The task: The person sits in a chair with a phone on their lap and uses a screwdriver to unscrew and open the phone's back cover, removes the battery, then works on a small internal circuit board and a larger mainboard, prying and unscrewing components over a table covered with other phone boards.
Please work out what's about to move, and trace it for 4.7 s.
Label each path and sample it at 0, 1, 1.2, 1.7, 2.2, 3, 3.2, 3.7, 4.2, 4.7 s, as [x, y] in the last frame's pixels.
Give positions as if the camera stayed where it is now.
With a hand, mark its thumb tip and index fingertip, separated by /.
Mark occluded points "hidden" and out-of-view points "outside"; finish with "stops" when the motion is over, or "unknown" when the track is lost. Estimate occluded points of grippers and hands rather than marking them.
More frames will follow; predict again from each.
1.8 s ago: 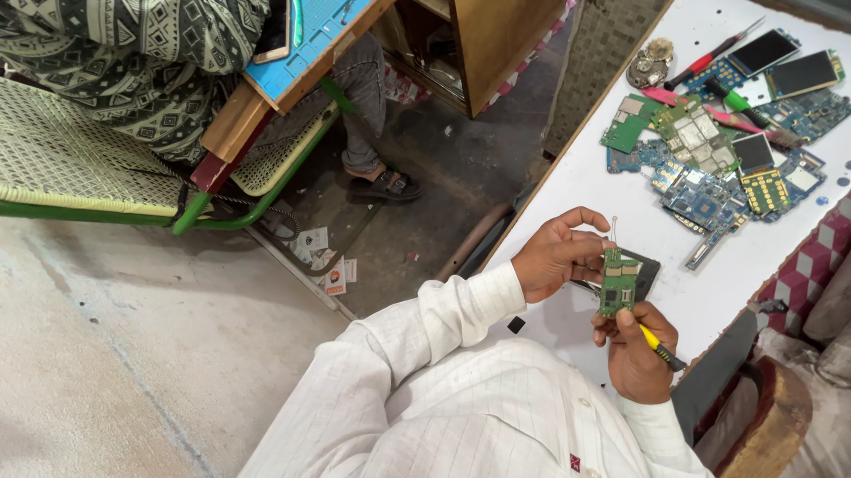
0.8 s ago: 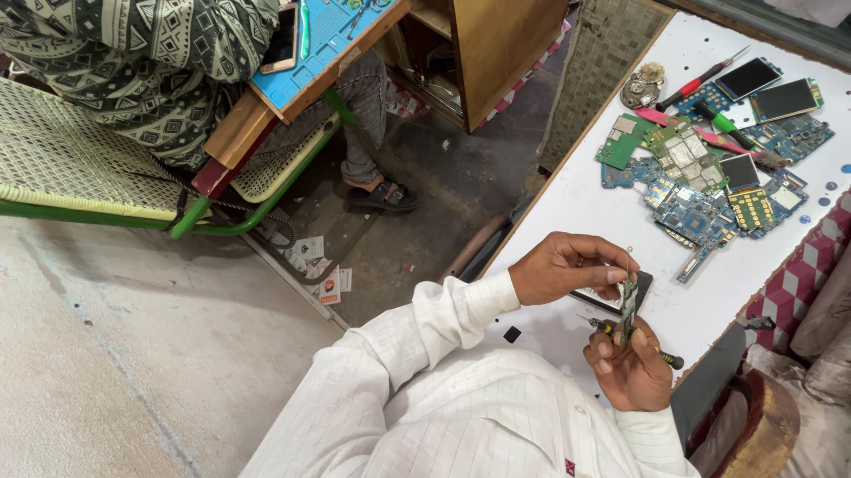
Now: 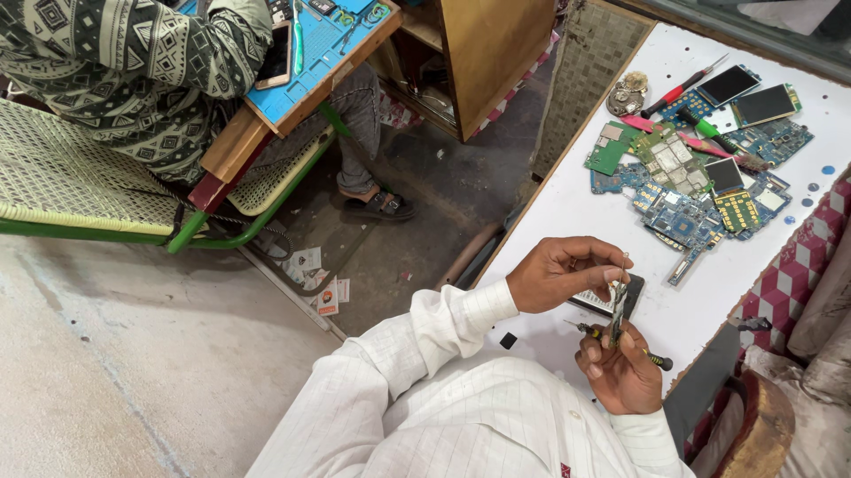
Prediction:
small green circuit board: [617, 313] [600, 313] [600, 317] [605, 297] [600, 296] [597, 297] [597, 296] [596, 296] [600, 295] [604, 304]
yellow and black screwdriver: [628, 347] [627, 357] [628, 356] [632, 350] [619, 348] [610, 348] [612, 348] [611, 346] [617, 345] [631, 353]
left hand: [609, 275]/[626, 264] [594, 266]/[607, 257] [596, 268]/[613, 258] [599, 245]/[607, 254] [606, 252]/[604, 259] [605, 251]/[598, 258] [603, 247]/[596, 256] [601, 247]/[593, 259] [602, 253]/[600, 252] [588, 261]/[605, 255]
right hand: [631, 337]/[610, 343] [614, 343]/[602, 349] [615, 343]/[596, 342] [610, 328]/[601, 329] [592, 326]/[593, 327] [590, 322]/[605, 320] [590, 321]/[606, 320] [590, 322]/[604, 320] [591, 320]/[606, 324] [611, 334]/[600, 336]

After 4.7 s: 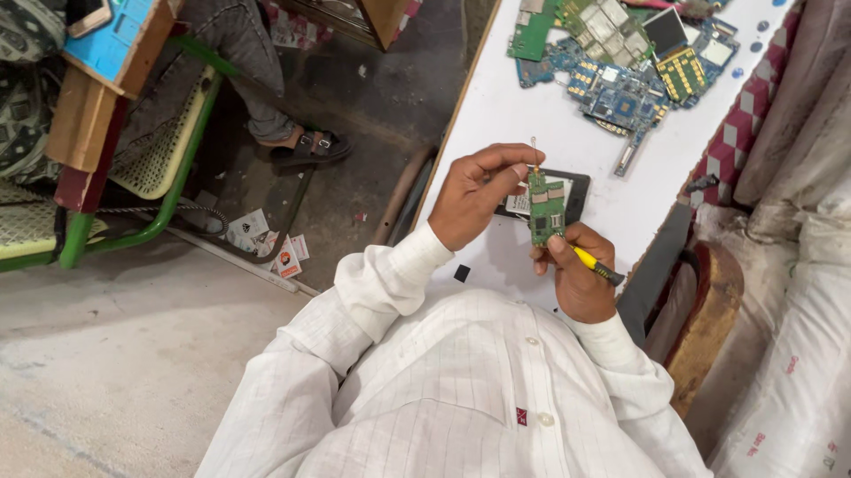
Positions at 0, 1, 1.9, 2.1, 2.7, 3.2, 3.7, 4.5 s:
small green circuit board: [547, 211] [531, 214] [525, 214] [527, 213] [536, 211] [541, 209] [528, 208] [512, 255]
yellow and black screwdriver: [581, 255] [563, 264] [562, 268] [563, 264] [576, 259] [577, 257] [570, 254] [603, 244]
left hand: [521, 169]/[538, 157] [520, 168]/[528, 137] [506, 169]/[522, 140] [508, 168]/[523, 138] [515, 163]/[527, 132] [536, 194]/[540, 156] [521, 188]/[540, 165] [538, 237]/[553, 233]
right hand: [559, 240]/[549, 244] [530, 246]/[538, 249] [529, 247]/[538, 248] [529, 246]/[536, 252] [549, 242]/[541, 249] [552, 239]/[542, 246] [546, 247]/[540, 241] [579, 240]/[575, 223]

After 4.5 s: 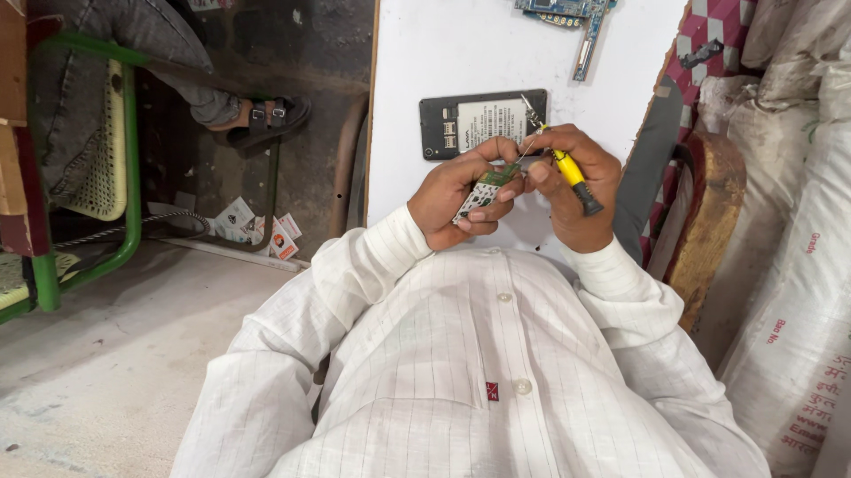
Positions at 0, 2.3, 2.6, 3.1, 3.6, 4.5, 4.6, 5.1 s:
small green circuit board: [487, 190] [445, 52] stops
yellow and black screwdriver: [565, 163] [635, 130] [629, 122] [565, 133] [518, 134] [600, 137] [628, 130] [596, 146]
blue L-shaped mainboard: hidden hidden [544, 65] [489, 87] [439, 89] [386, 69] [328, 25] outside
right hand: [536, 166]/[531, 145] [612, 107]/[606, 98] [594, 111]/[596, 98] [526, 115]/[536, 112] [486, 115]/[498, 106] [573, 108]/[592, 90] [592, 106]/[616, 86] [578, 111]/[565, 133]

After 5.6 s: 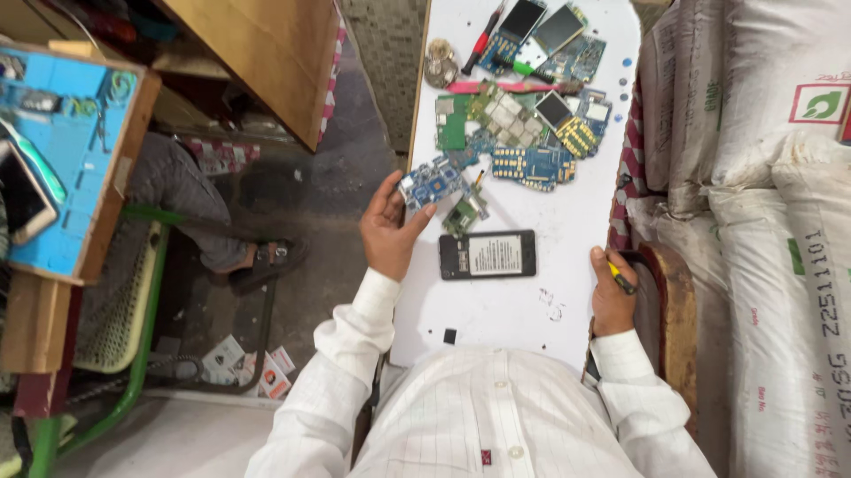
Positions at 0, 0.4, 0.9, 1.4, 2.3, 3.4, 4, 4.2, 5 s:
yellow and black screwdriver: [613, 270] [618, 278] [625, 298] [555, 285] [540, 281] [535, 279] [536, 279] [539, 286] [569, 272]
blue L-shaped mainboard: [432, 185] [441, 199] [511, 259] [509, 251] stops
left hand: [432, 205]/[401, 168] [443, 226]/[409, 189] [499, 287]/[483, 231] [503, 280]/[485, 228] [504, 273]/[484, 220] [504, 273]/[483, 223] stops
right hand: [595, 246]/[586, 261] [605, 251]/[593, 257] [614, 284]/[608, 263] [539, 275]/[531, 265] [521, 271]/[517, 261] [517, 272]/[513, 259] [516, 271]/[514, 259] [519, 278]/[515, 267] [553, 261]/[551, 252]

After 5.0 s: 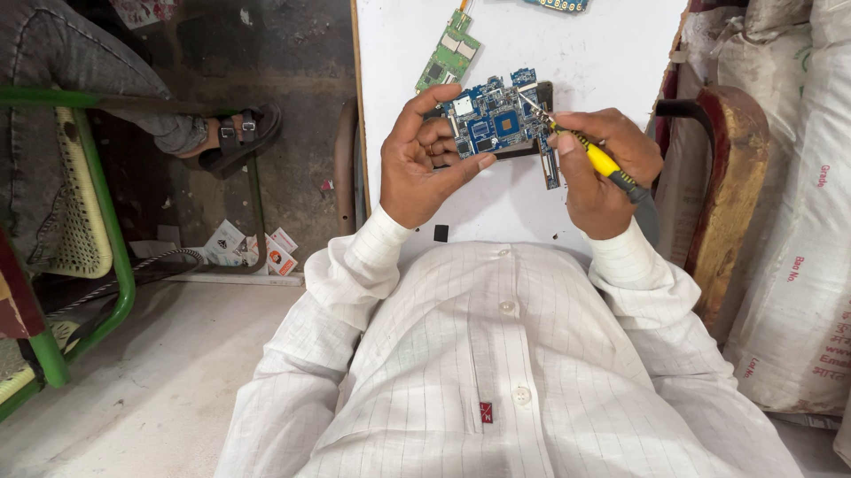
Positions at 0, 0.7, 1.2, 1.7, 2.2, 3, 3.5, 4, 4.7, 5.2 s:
yellow and black screwdriver: [590, 151] [583, 148] [573, 153] [603, 169] [518, 182] [582, 175] [586, 163] [567, 172] [563, 175] [562, 177]
blue L-shaped mainboard: [499, 118] [487, 116] [477, 120] [482, 129] [486, 134] [484, 133] [501, 129] [484, 141] stops
left hand: [487, 158]/[454, 84] [479, 159]/[438, 79] [479, 160]/[433, 86] [486, 171]/[447, 89] [488, 179]/[456, 97] [485, 178]/[449, 94] [447, 160]/[438, 96] [428, 145]/[435, 119] [425, 146]/[432, 125] [425, 145]/[432, 125]
right hand: [566, 136]/[565, 120] [553, 139]/[563, 123] [542, 152]/[554, 127] [569, 155]/[569, 134] [489, 170]/[488, 155] [551, 154]/[555, 133] [549, 148]/[552, 155] [527, 161]/[537, 164] [526, 160]/[531, 166] [528, 160]/[531, 169]

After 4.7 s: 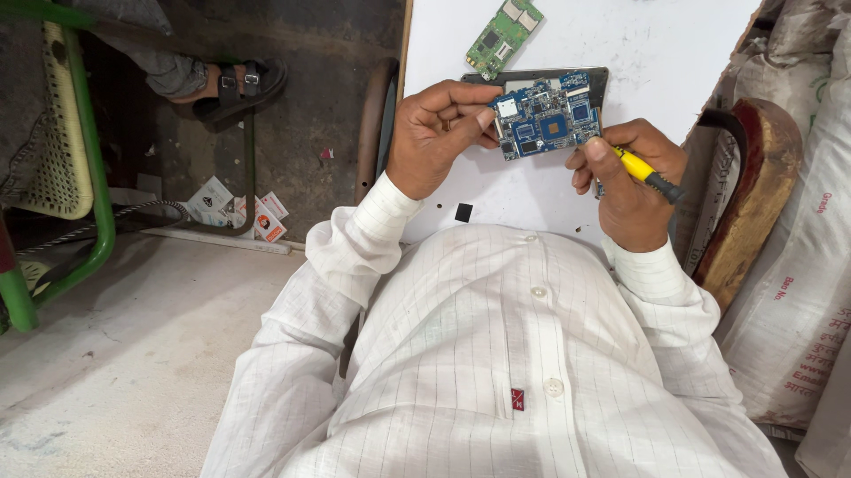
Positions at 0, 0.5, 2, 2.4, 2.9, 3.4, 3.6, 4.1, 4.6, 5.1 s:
yellow and black screwdriver: [629, 162] [628, 163] [588, 193] [599, 173] [571, 173] [574, 181] [577, 186] [652, 164] [659, 157] [610, 144]
left hand: [487, 113]/[498, 91] [486, 112]/[498, 92] [525, 170]/[519, 77] [523, 171]/[517, 79] [522, 171]/[518, 80] [522, 174]/[519, 86] stops
right hand: [595, 141]/[593, 150] [598, 140]/[592, 152] [556, 193]/[546, 157] [579, 165]/[583, 145] [549, 163]/[550, 144] [547, 168]/[552, 155] [550, 171]/[554, 159] [635, 147]/[638, 138] [643, 132]/[645, 122] [584, 140]/[586, 122]

